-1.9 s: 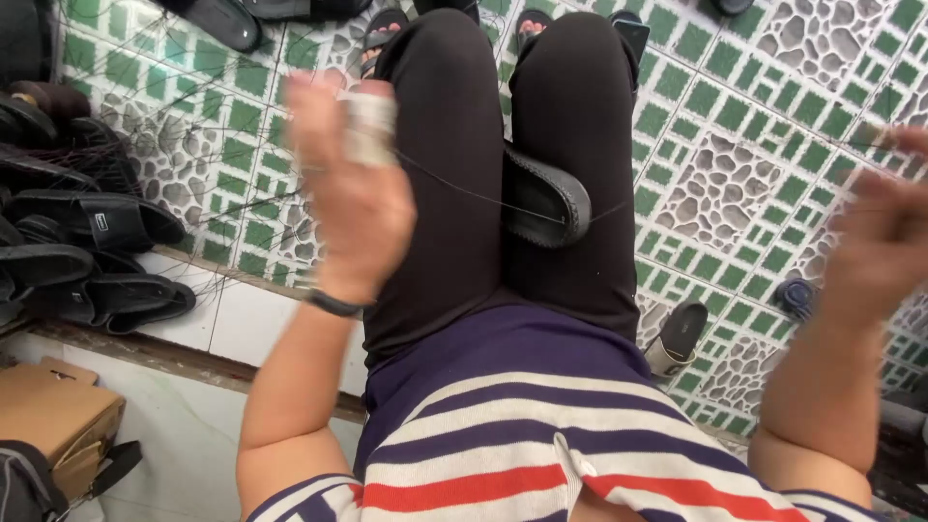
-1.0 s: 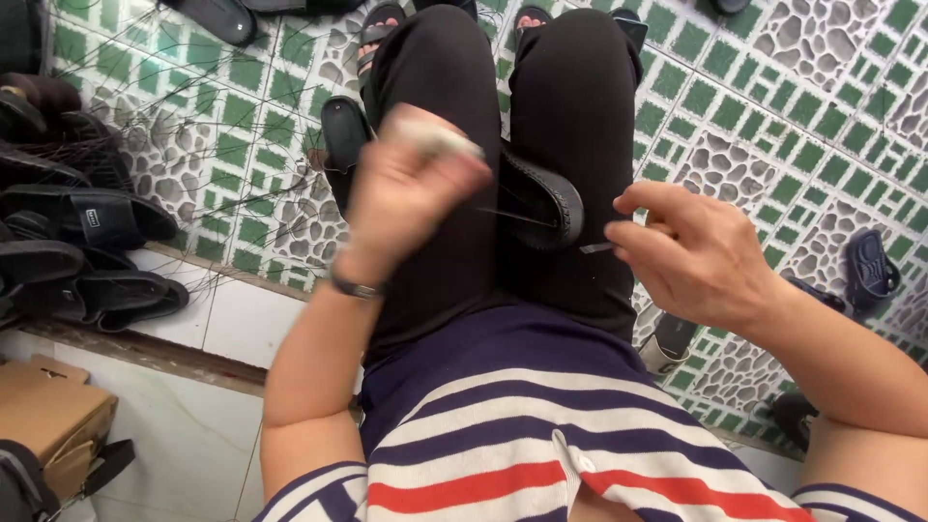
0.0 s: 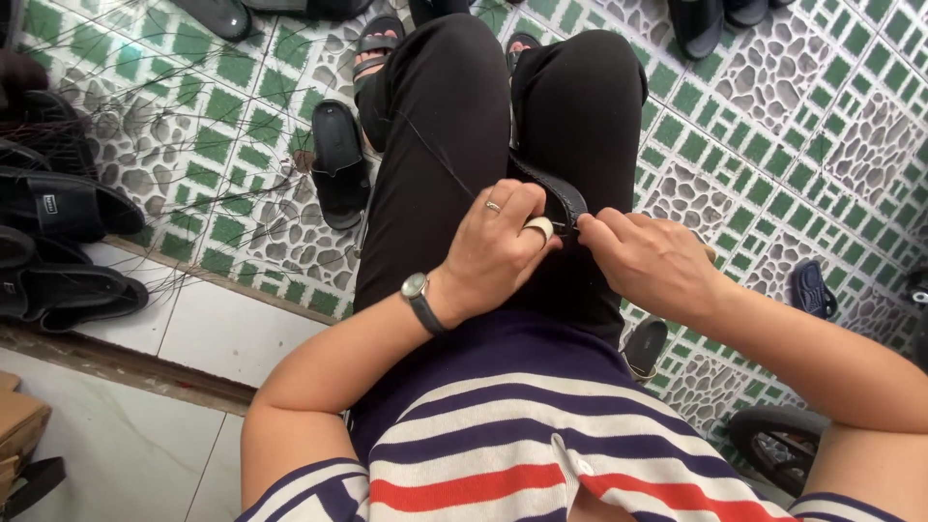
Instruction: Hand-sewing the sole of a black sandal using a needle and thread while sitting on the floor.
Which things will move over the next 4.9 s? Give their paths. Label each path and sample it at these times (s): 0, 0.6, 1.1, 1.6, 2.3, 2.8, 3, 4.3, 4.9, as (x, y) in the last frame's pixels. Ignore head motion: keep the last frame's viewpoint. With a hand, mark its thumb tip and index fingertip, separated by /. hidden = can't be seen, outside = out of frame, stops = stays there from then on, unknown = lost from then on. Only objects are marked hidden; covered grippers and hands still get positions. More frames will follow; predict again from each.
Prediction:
black slide sandal with stitched sole: (557, 197) (544, 189) (549, 169) (536, 207) (549, 214) (541, 189) (538, 191) (537, 191) (535, 184)
wooden-handled sewing awl needle: (571, 229) hidden hidden hidden (600, 250) (575, 206) (572, 207) (574, 250) hidden
black sewing thread: (442, 162) (449, 203) (442, 194) (494, 187) (537, 213) (459, 172) (522, 192) (428, 180) (425, 178)
left hand: (567, 236)/(535, 232) (574, 243)/(558, 233) (560, 271)/(577, 189) (328, 123)/(315, 100) (519, 142)/(534, 165) (321, 117)/(303, 103) (489, 196)/(487, 145) (564, 279)/(560, 269) (552, 253)/(578, 230)
right hand: (597, 234)/(583, 218) (706, 264)/(641, 223) (577, 250)/(565, 242) outside (606, 215)/(565, 210) (615, 212)/(582, 194) (618, 214)/(578, 195) (577, 260)/(578, 238) (653, 285)/(621, 244)

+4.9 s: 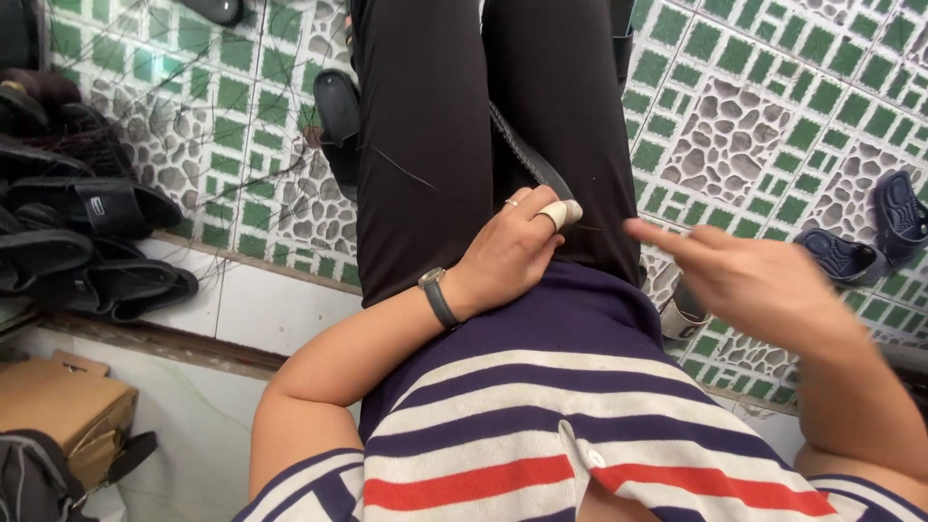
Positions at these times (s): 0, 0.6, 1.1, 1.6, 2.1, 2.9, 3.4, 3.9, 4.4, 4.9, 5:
black slide sandal with stitched sole: (528, 165) (530, 188) (540, 185) (526, 201) (529, 187) (528, 173) (520, 164) (531, 164) (521, 181) (521, 180) (526, 193)
wooden-handled sewing awl needle: hidden hidden hidden (578, 239) (563, 226) (574, 223) (571, 230) (703, 217) (856, 202) (573, 249) (576, 244)
black sewing thread: (413, 174) (528, 234) (537, 228) (518, 218) (454, 192) (430, 181) (435, 185) (445, 186) (429, 183) (589, 180) (505, 216)
left hand: (554, 239)/(579, 212) (516, 243)/(512, 213) (522, 232)/(509, 206) (529, 185)/(538, 185) (312, 152)/(298, 86) (557, 262)/(539, 252) (566, 246)/(567, 203) (533, 252)/(548, 185) (323, 125)/(301, 115) (534, 227)/(547, 248) (502, 177)/(512, 193)
right hand: (678, 261)/(639, 218) (604, 274)/(620, 268) (585, 249)/(575, 206) (576, 218)/(556, 204) (608, 233)/(574, 214) (581, 237)/(576, 215) (616, 246)/(585, 218) (582, 255)/(559, 249) (902, 153)/(895, 148) (577, 217)/(557, 220) (577, 213)/(543, 214)

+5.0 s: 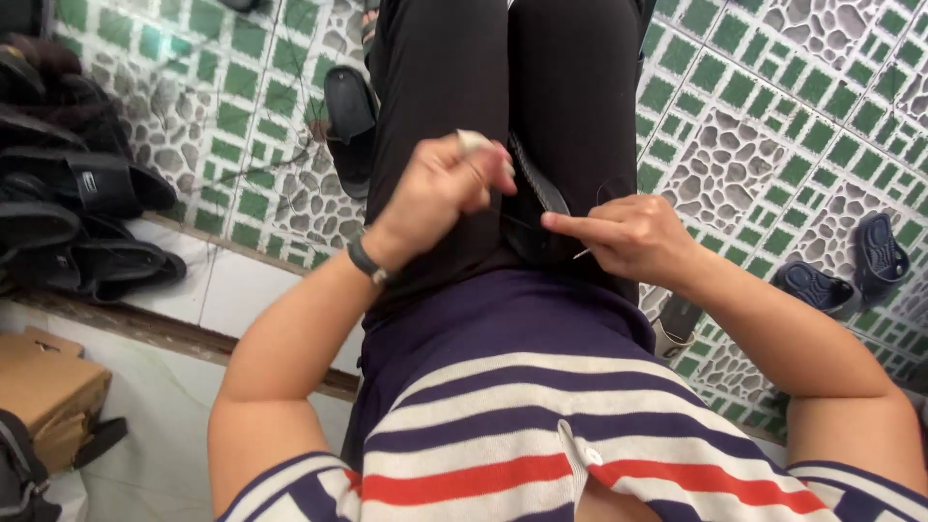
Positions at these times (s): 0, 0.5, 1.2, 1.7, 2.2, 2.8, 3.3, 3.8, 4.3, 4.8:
black slide sandal with stitched sole: (536, 200) (527, 199) (534, 187) (534, 176) (532, 177) (533, 201) (533, 177) (531, 198) (528, 199) (517, 176)
wooden-handled sewing awl needle: (583, 254) (562, 230) (555, 235) (551, 230) (607, 264) hidden hidden (590, 235) (563, 237) (549, 242)
black sewing thread: (516, 222) (477, 205) (411, 186) (424, 172) (423, 176) (439, 190) (602, 114) (483, 158) (403, 187) (441, 198)
left hand: (517, 183)/(525, 199) (353, 136)/(349, 127) (555, 258)/(529, 225) (552, 253)/(551, 210) (551, 265)/(534, 216) (358, 145)/(338, 142) (545, 235)/(561, 252) (531, 261)/(529, 248) (546, 270)/(529, 213) (558, 271)/(540, 225)
right hand: (585, 223)/(551, 222) (598, 227)/(579, 220) (575, 244)/(581, 237) (586, 250)/(568, 224) (571, 268)/(564, 258) (858, 159)/(841, 145) (577, 224)/(571, 228) (592, 247)/(578, 218) (603, 238)/(571, 228) (578, 247)/(579, 240)

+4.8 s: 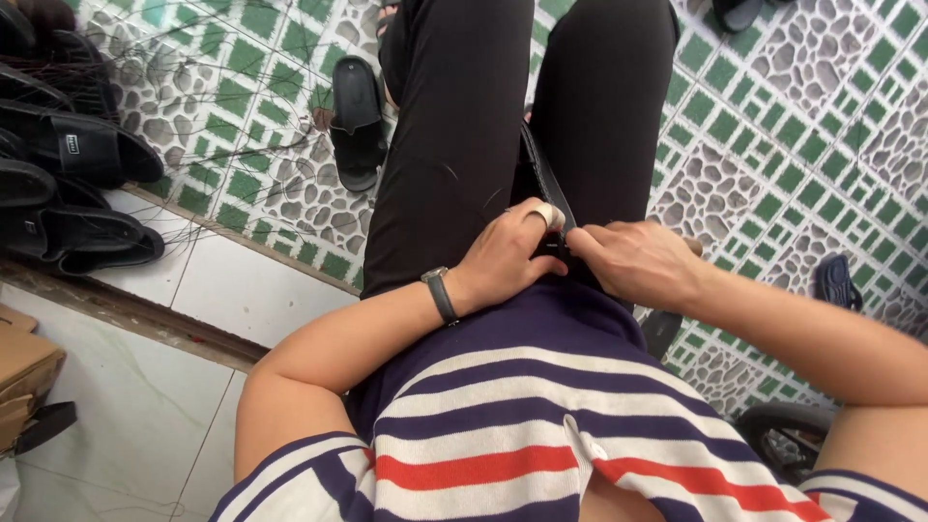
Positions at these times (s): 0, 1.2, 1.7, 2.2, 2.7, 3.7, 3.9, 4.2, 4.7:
black slide sandal with stitched sole: (542, 177) (575, 139) (569, 146) (562, 145) (565, 142) (577, 131) (572, 131) (576, 140) (584, 151)
wooden-handled sewing awl needle: (560, 245) (603, 258) (590, 253) (589, 245) (587, 237) (602, 257) (606, 262) (620, 266) (711, 283)
black sewing thread: (471, 188) (483, 151) (483, 151) (483, 151) (480, 144) (504, 141) (595, 246) (507, 158) (533, 194)
left hand: (570, 271)/(557, 226) (584, 278)/(579, 210) (575, 275)/(577, 194) (565, 276)/(575, 203) (593, 267)/(558, 244) (590, 267)/(594, 210) (568, 247)/(575, 215) (557, 263)/(571, 200) (491, 158)/(479, 165)
right hand: (589, 251)/(587, 246) (597, 274)/(596, 243) (613, 268)/(593, 240) (607, 268)/(576, 234) (594, 247)/(596, 230) (609, 255)/(591, 223) (632, 289)/(618, 253) (581, 267)/(576, 265) (776, 236)/(765, 245)

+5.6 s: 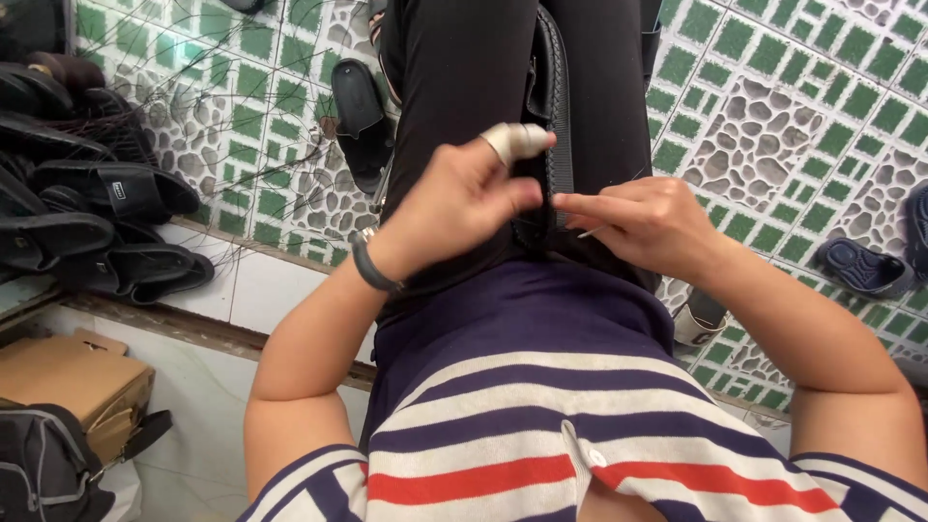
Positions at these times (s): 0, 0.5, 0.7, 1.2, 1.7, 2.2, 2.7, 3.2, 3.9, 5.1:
black slide sandal with stitched sole: (548, 113) (545, 124) (549, 121) (547, 125) (557, 133) (555, 122) (570, 82) (544, 154) (555, 99) (540, 112)
wooden-handled sewing awl needle: (589, 232) (567, 219) (569, 223) (566, 230) (584, 244) hidden hidden hidden (576, 250) (570, 223)
black sewing thread: (531, 222) (480, 205) (439, 196) (437, 211) (447, 213) (449, 224) (477, 230) (508, 237) hidden (427, 196)
left hand: (550, 201)/(538, 185) (388, 174)/(376, 108) (551, 242)/(535, 194) (569, 249)/(552, 212) (562, 261)/(548, 254) (576, 249)/(575, 217) (528, 241)/(547, 164) (467, 224)/(453, 220) (542, 168)/(555, 202) (558, 239)/(534, 208)
right hand: (574, 215)/(554, 195) (604, 225)/(574, 203) (612, 232)/(572, 210) (595, 234)/(579, 217) (591, 254)/(588, 227) (606, 259)/(581, 230) (571, 260)/(554, 257) (733, 240)/(722, 245) (582, 218)/(574, 209) (615, 231)/(575, 209)

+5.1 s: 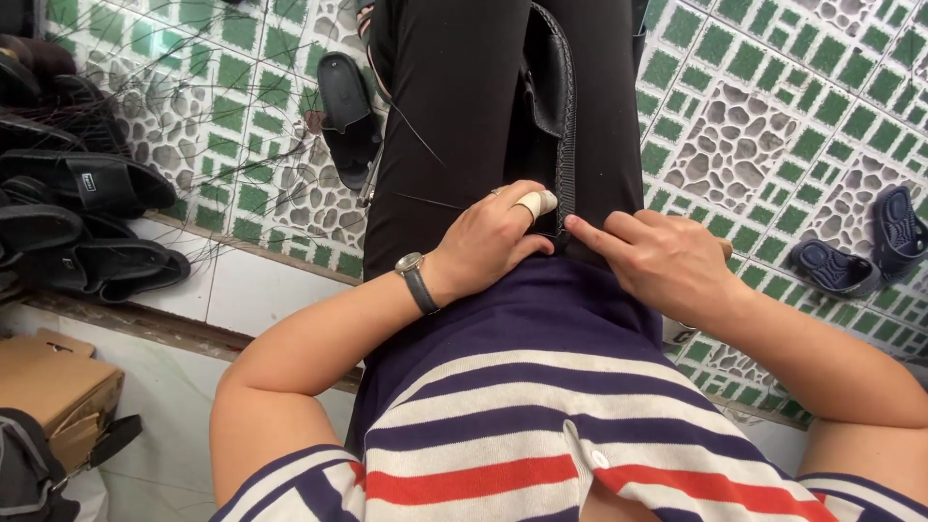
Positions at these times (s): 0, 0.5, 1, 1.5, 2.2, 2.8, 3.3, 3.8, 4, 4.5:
black slide sandal with stitched sole: (545, 123) (551, 122) (560, 122) (562, 119) (565, 124) (565, 124) (565, 124) (565, 124) (565, 124) (554, 126)
wooden-handled sewing awl needle: (568, 232) (565, 229) (572, 228) (619, 252) (608, 249) (615, 250) (556, 244) (636, 220) (649, 240) (602, 241)
black sewing thread: (428, 200) (423, 144) (431, 139) (433, 143) (536, 242) (427, 211) (541, 228) (536, 228) (530, 236) (538, 225)
left hand: (556, 247)/(534, 216) (562, 260)/(541, 250) (556, 244)/(558, 201) (558, 255)/(548, 192) (555, 256)/(552, 186) (558, 254)/(551, 184) (539, 253)/(538, 204) (536, 234)/(514, 211) (495, 207)/(481, 206) (524, 232)/(508, 221)
right hand: (612, 242)/(574, 219) (583, 245)/(576, 219) (609, 248)/(580, 217) (574, 254)/(571, 244) (573, 253)/(565, 253) (575, 256)/(577, 252) (552, 256)/(552, 247) (592, 225)/(585, 231) (680, 188)/(657, 204) (582, 235)/(572, 192)

